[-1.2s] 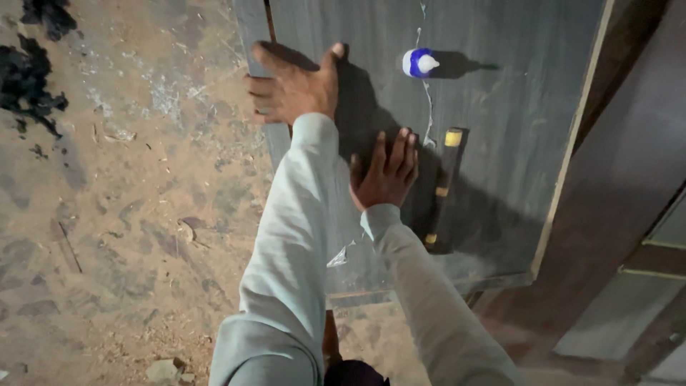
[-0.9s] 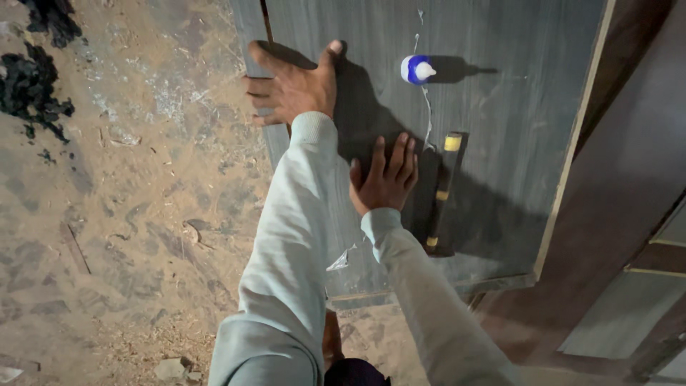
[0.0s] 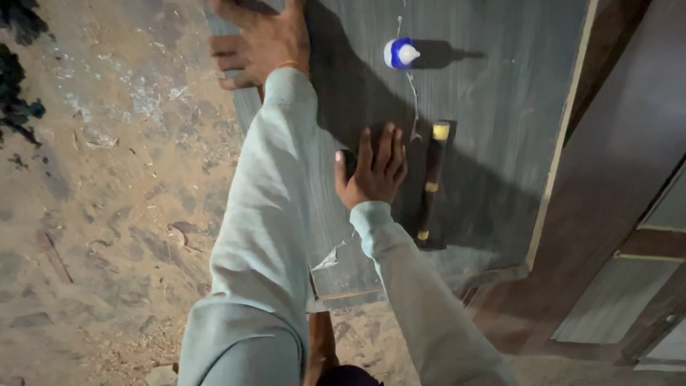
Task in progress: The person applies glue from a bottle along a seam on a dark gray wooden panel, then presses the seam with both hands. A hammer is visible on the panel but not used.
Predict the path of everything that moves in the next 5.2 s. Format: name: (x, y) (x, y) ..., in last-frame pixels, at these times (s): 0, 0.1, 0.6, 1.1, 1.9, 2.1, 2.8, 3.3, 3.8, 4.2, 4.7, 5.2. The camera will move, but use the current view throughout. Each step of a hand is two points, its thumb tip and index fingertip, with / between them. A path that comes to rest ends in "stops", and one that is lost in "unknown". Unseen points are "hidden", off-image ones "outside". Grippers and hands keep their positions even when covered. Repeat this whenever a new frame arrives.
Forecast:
left hand: outside/(213, 5) (281, 0)/(225, 13) (321, 115)/(244, 66) (319, 77)/(226, 48) outside outside (303, 17)/outside (328, 100)/(247, 55) (322, 65)/(234, 40) (320, 66)/(233, 38) (318, 55)/(223, 7) (318, 50)/(222, 4)

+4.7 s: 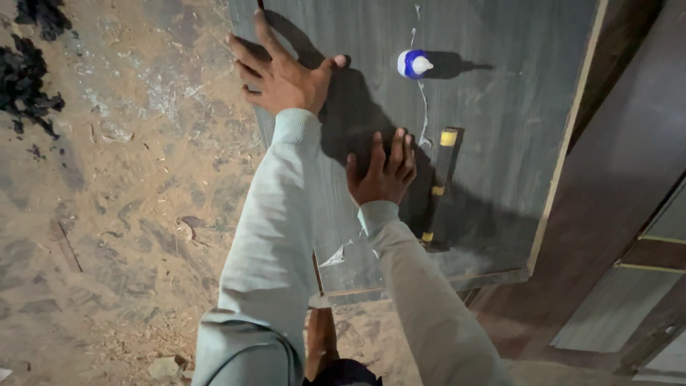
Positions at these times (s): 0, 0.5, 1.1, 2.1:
left hand: (337, 58)/(251, 12) (337, 54)/(250, 8) (335, 48)/(251, 10) (332, 96)/(262, 35)

